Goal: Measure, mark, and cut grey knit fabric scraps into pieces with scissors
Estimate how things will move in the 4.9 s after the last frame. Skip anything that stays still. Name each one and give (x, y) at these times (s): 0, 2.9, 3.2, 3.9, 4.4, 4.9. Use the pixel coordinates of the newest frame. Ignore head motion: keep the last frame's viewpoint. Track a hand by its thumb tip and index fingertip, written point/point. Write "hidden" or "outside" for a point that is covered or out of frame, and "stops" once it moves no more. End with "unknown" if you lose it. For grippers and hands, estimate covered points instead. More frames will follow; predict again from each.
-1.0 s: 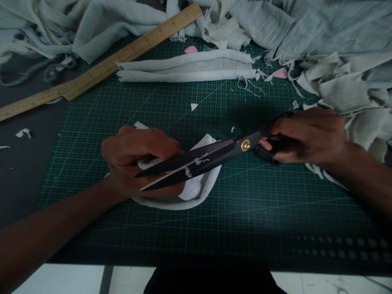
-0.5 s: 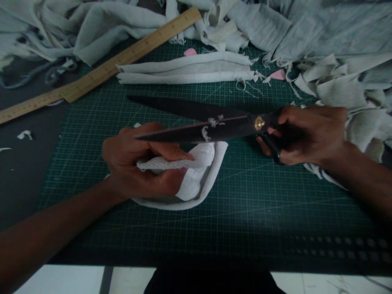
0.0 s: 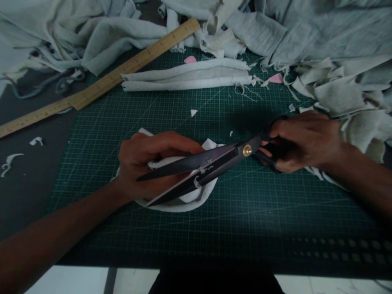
large black tailor's scissors: (237, 154) (235, 144) (240, 138) (235, 135) (242, 154) (245, 157)
folded grey knit fabric piece: (189, 192) hidden (188, 184) (186, 175) (174, 169) (171, 171)
right hand: (259, 147)/(268, 146) (258, 141)/(267, 142) (262, 142)/(270, 138) (261, 141)/(267, 137) (261, 146)/(273, 144) (260, 145)/(273, 145)

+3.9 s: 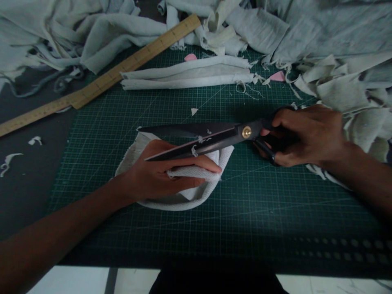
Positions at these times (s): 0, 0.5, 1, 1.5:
large black tailor's scissors: (236, 134) (244, 153) (246, 156) (244, 156)
folded grey knit fabric piece: (187, 175) (174, 168) (172, 170) (171, 171)
left hand: (205, 178)/(218, 177) (195, 181)/(190, 173) (196, 181)/(193, 170) (180, 184)/(183, 180)
right hand: (263, 140)/(269, 135) (263, 145)/(275, 143) stops

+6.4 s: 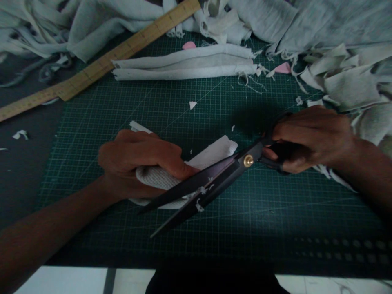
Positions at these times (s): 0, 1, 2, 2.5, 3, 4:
right hand: (274, 153)/(273, 150) (271, 154)/(273, 153) (266, 156)/(273, 152) (267, 155)/(273, 153) (269, 151)/(272, 152) (271, 152)/(272, 152)

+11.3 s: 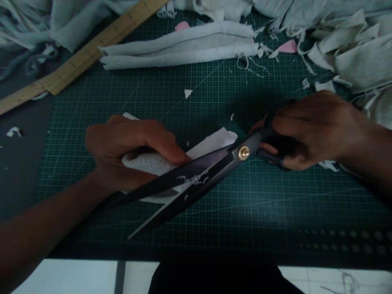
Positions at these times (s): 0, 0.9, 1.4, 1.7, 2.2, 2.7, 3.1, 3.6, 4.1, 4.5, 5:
large black tailor's scissors: (234, 158) (225, 161) (224, 156) (225, 159) (225, 155) (226, 136) hidden (219, 121) (223, 145) (229, 153) (233, 152)
folded grey knit fabric piece: hidden (160, 166) (160, 164) (158, 166) (159, 166) (179, 172) (180, 169) (182, 176) (184, 184) (163, 163) (165, 163)
right hand: (263, 145)/(266, 140) (261, 148)/(265, 145) (265, 148)/(267, 146) (263, 148)/(266, 146) (261, 149)/(264, 145) (261, 138)/(277, 141) outside/(367, 37) (266, 134)/(276, 134) (268, 142)/(265, 142) (266, 137)/(273, 138) (264, 135)/(271, 133)

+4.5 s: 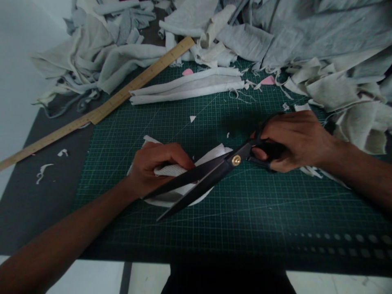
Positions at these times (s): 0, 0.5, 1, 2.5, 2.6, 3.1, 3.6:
large black tailor's scissors: (228, 164) (231, 163) (230, 154) (229, 157) (229, 156) (229, 155) (230, 148)
folded grey knit fabric piece: (177, 172) (178, 173) (185, 191) (186, 194) (186, 194) (185, 192) (184, 185)
left hand: (192, 188)/(192, 175) (190, 183)/(194, 173) (186, 181)/(187, 171) (191, 181)/(189, 173) (187, 184)/(187, 174) (188, 180)/(187, 172) (189, 176)/(187, 171)
right hand: (258, 150)/(262, 151) (255, 149)/(260, 147) (253, 144)/(258, 141) (252, 145)/(261, 145) (253, 145)/(261, 146) (252, 147)/(260, 145) (256, 139)/(262, 141)

